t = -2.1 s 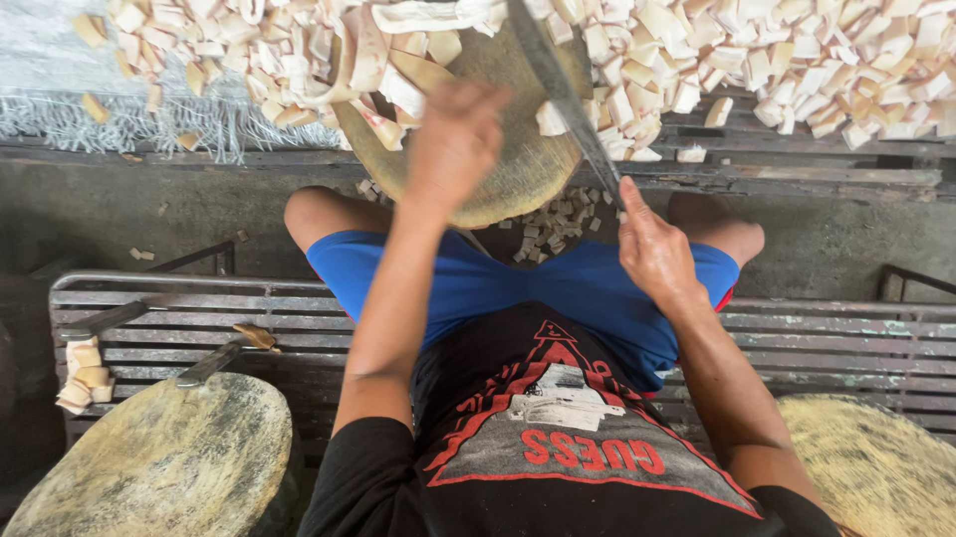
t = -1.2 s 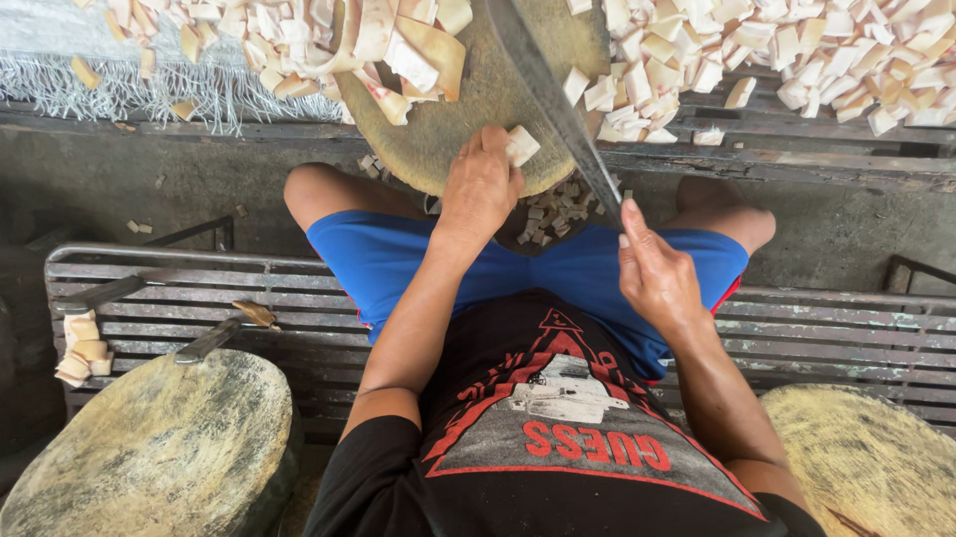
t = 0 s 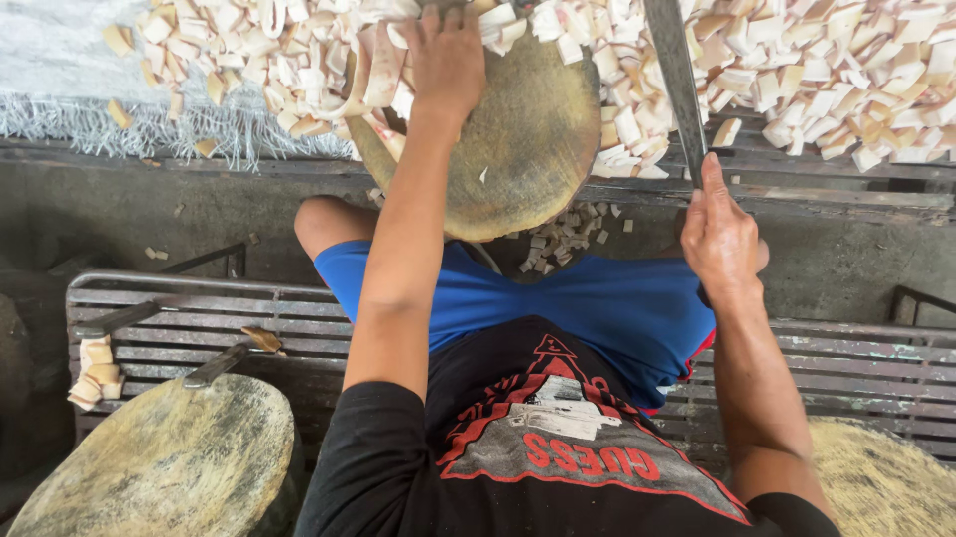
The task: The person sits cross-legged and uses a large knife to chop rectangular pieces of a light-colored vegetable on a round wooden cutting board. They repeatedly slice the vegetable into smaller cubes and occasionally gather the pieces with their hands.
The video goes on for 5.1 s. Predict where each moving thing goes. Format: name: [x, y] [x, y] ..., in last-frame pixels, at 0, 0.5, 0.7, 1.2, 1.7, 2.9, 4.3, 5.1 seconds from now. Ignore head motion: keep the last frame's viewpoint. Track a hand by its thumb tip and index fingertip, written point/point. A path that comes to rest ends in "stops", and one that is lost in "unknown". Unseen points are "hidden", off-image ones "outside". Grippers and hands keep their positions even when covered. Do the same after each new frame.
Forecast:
large steel knife: [678, 82] [705, 96] [664, 107] [660, 113] [581, 119] [623, 117] [671, 87] [658, 97]
white vegetable strip: [445, 7] [496, 15] [587, 144] [574, 149] [568, 155] [537, 163] hidden hidden
wide tan-skinned vegetable strip: [436, 95] [436, 95] [436, 95] [436, 95] [436, 95] [436, 95] [446, 114] [476, 43]
left hand: [465, 51]/[469, 3] [507, 42]/[483, 8] [575, 165]/[562, 123] [555, 176]/[546, 150] [555, 185]/[542, 148] [532, 183]/[521, 161] [427, 90]/[430, 82] [477, 78]/[468, 43]
right hand: [696, 198]/[713, 158] [694, 216]/[723, 169] [664, 237]/[692, 192] [659, 247]/[681, 212] [636, 245]/[639, 200] [652, 256]/[668, 221] [684, 212]/[698, 169] [666, 228]/[686, 183]

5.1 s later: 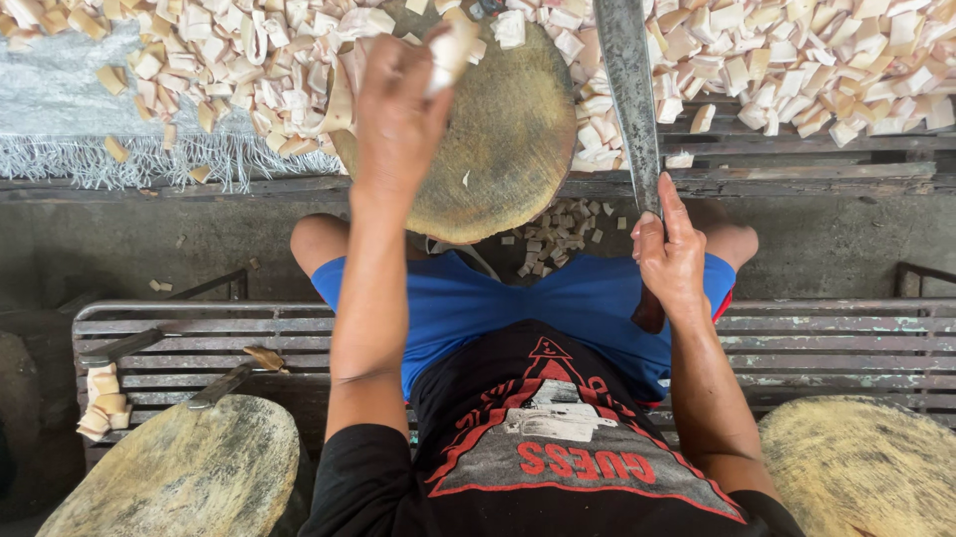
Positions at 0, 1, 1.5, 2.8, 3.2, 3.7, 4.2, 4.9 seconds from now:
large steel knife: [632, 92] [548, 115] [559, 110] [570, 108] [607, 108] [599, 106] [515, 171] [646, 51]
wide tan-skinned vegetable strip: [448, 52] [526, 158] [520, 162] [520, 162] [523, 163] [518, 168] [519, 171] hidden
left hand: [451, 87]/[439, 54] [506, 201]/[498, 161] [507, 204]/[499, 177] [510, 206]/[509, 180] [515, 205]/[511, 182] [517, 204]/[505, 186] [499, 226]/[493, 215] [493, 117]/[470, 94]
right hand: [650, 221]/[666, 175] [615, 239]/[611, 189] [624, 245]/[622, 197] [614, 239]/[621, 201] [639, 245]/[648, 213] [625, 255]/[637, 219] [611, 279]/[603, 239] [667, 152]/[679, 103]

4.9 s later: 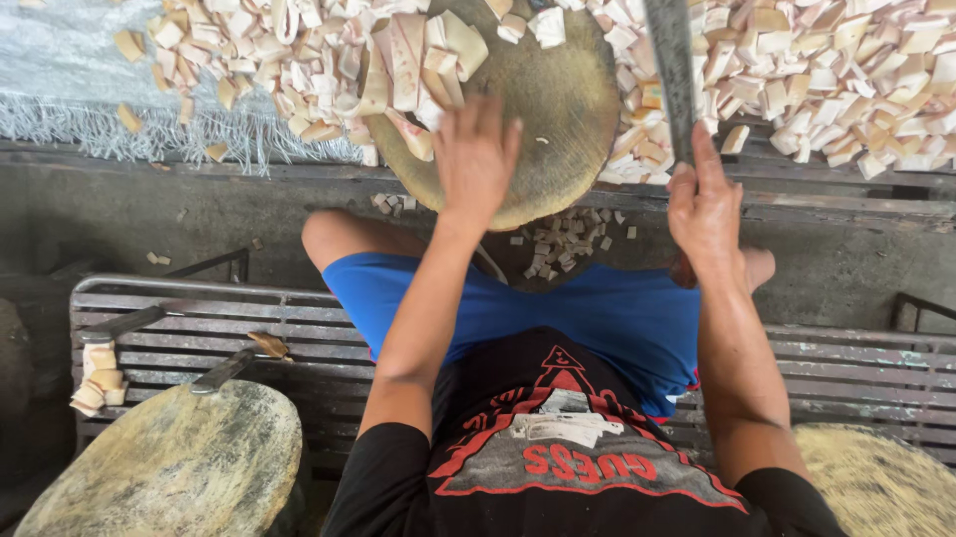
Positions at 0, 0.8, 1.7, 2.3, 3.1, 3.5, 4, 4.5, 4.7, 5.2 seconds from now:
large steel knife: [675, 72] [643, 88] [590, 116] [635, 112] [563, 127] [547, 162] [536, 164] [539, 185] [606, 99] [640, 115]
long cream vegetable strip: [463, 43] [416, 2] [576, 163] [555, 174] [549, 170] [545, 172] [541, 175] [555, 159] hidden hidden
wide pinkish vegetable strip: [405, 61] [405, 61] [405, 61] [405, 61] [405, 61] [405, 61] [405, 61] [389, 73] [387, 70] [515, 83]
left hand: [517, 127]/[495, 103] [444, 23]/[426, 14] [532, 201]/[533, 176] [526, 206]/[525, 169] [525, 200]/[518, 182] [532, 200]/[523, 182] [530, 212]/[518, 175] [420, 132]/[389, 93] [411, 105]/[369, 78] [503, 139]/[501, 109]
right hand: [689, 172]/[705, 125] [651, 212]/[670, 168] [642, 258]/[642, 210] [663, 247]/[677, 202] [629, 264]/[628, 215] [621, 268]/[620, 228] [611, 277]/[605, 232] [623, 284]/[616, 244] [651, 231]/[655, 189] [656, 247]/[676, 202]

